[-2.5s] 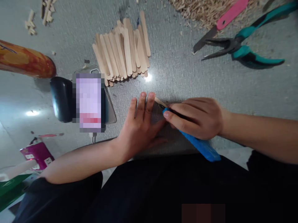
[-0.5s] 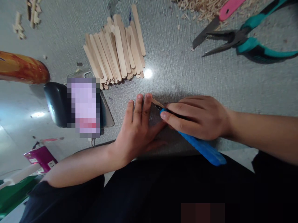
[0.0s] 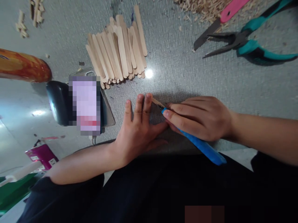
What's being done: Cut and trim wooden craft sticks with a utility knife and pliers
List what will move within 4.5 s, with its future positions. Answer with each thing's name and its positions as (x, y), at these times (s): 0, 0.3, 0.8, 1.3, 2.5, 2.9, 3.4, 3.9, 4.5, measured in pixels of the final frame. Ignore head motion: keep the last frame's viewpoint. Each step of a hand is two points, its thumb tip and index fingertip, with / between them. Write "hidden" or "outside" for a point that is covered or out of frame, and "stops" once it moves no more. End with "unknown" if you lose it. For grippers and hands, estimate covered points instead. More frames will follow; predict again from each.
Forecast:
blue utility knife: (193, 138) (193, 138) (195, 139) (198, 141) (207, 129) (212, 130) (207, 137) (210, 141) (209, 134)
wooden craft stick: (158, 103) (158, 104) (159, 105) (158, 105) (158, 99) (165, 111) (164, 116) (163, 118) (164, 120)
left hand: (162, 139)/(168, 110) (161, 139)/(169, 110) (161, 138)/(170, 111) (162, 139)/(171, 111) (163, 137)/(164, 110) (164, 124)/(160, 108) (165, 126)/(171, 104) (170, 129)/(170, 104) (170, 128)/(169, 106)
right hand: (168, 116)/(169, 117) (171, 117)/(169, 118) (173, 121)/(169, 119) (173, 121)/(171, 121) (175, 115)/(168, 110) (177, 120)/(174, 116) (177, 132)/(170, 130) (176, 135)/(168, 132) (175, 130)/(168, 127)

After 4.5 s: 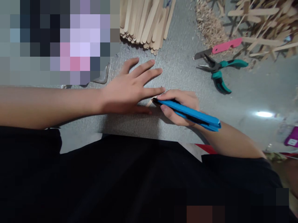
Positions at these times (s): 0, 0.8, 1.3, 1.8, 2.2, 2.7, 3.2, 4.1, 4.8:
blue utility knife: (186, 113) (184, 119) (177, 135) (174, 130) (174, 129) (181, 124) (181, 127) (177, 128) (181, 125)
left hand: (155, 110)/(161, 91) (150, 112)/(162, 92) (155, 109)/(161, 90) (153, 110)/(161, 90) (150, 111)/(162, 91) (149, 109)/(164, 90) (153, 107)/(164, 91) (153, 112)/(165, 90) (152, 113)/(166, 91)
right hand: (161, 108)/(158, 102) (159, 109)/(152, 109) (156, 123)/(155, 121) (156, 116)/(161, 116) (157, 115)/(160, 115) (158, 115)/(151, 111) (154, 112)/(159, 119) (159, 115)/(154, 116) (159, 114)/(151, 112)

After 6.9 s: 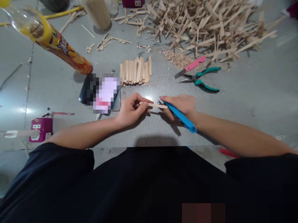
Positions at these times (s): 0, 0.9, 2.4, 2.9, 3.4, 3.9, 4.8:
blue utility knife: (179, 115) (175, 93) (162, 107) stops
wooden craft stick: (154, 105) (146, 109) (152, 105) stops
left hand: (148, 102)/(142, 107) (150, 110)/(151, 104) (146, 106)/(147, 110) (148, 107)/(146, 110) (148, 108)/(145, 112) stops
right hand: (162, 106)/(157, 100) (173, 98)/(175, 88) (156, 111)/(164, 106) (158, 110)/(164, 105) (156, 109)/(164, 105) (156, 110)/(164, 107) (157, 110)/(165, 108)

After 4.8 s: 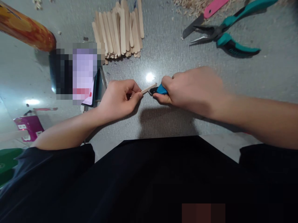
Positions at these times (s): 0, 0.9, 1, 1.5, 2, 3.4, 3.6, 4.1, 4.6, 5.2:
blue utility knife: (162, 90) (161, 93) (161, 93) (161, 92) (161, 92) (160, 93) (162, 92) (178, 87) (232, 52) (180, 84)
wooden craft stick: (147, 90) (148, 91) (148, 91) (147, 91) (149, 90) (149, 90) (148, 89) (147, 88) (143, 76) (151, 73)
left hand: (140, 95)/(137, 99) (142, 95)/(139, 100) (142, 95)/(140, 100) (142, 96)/(139, 99) (141, 96)/(140, 99) (140, 96)/(139, 98) (141, 96)/(138, 98) (142, 96)/(139, 98) (150, 95)/(132, 96) (157, 78)/(145, 84)
right hand: (155, 95)/(166, 89) (154, 98)/(163, 90) (154, 98)/(164, 90) (153, 97)/(165, 90) (153, 98)/(165, 92) (152, 100)/(168, 97) (154, 99)/(176, 94) (159, 95)/(185, 89) (200, 99)/(214, 71) (162, 84)/(163, 83)

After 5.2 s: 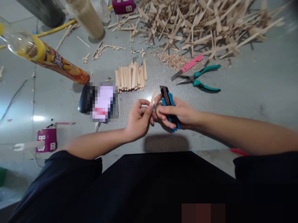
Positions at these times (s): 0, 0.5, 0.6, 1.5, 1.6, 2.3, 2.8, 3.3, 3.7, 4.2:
blue utility knife: (170, 108) (166, 110) (166, 110) (166, 110) (166, 110) (170, 120) (169, 117) (170, 116) (169, 116) (173, 123)
right hand: (158, 108)/(160, 107) (155, 108)/(153, 109) (155, 107)/(153, 110) (155, 104)/(154, 108) (155, 104)/(153, 108) (156, 107)/(163, 112) (155, 106)/(161, 113) (153, 107)/(159, 114) (154, 105)/(160, 112) (155, 109)/(164, 114)

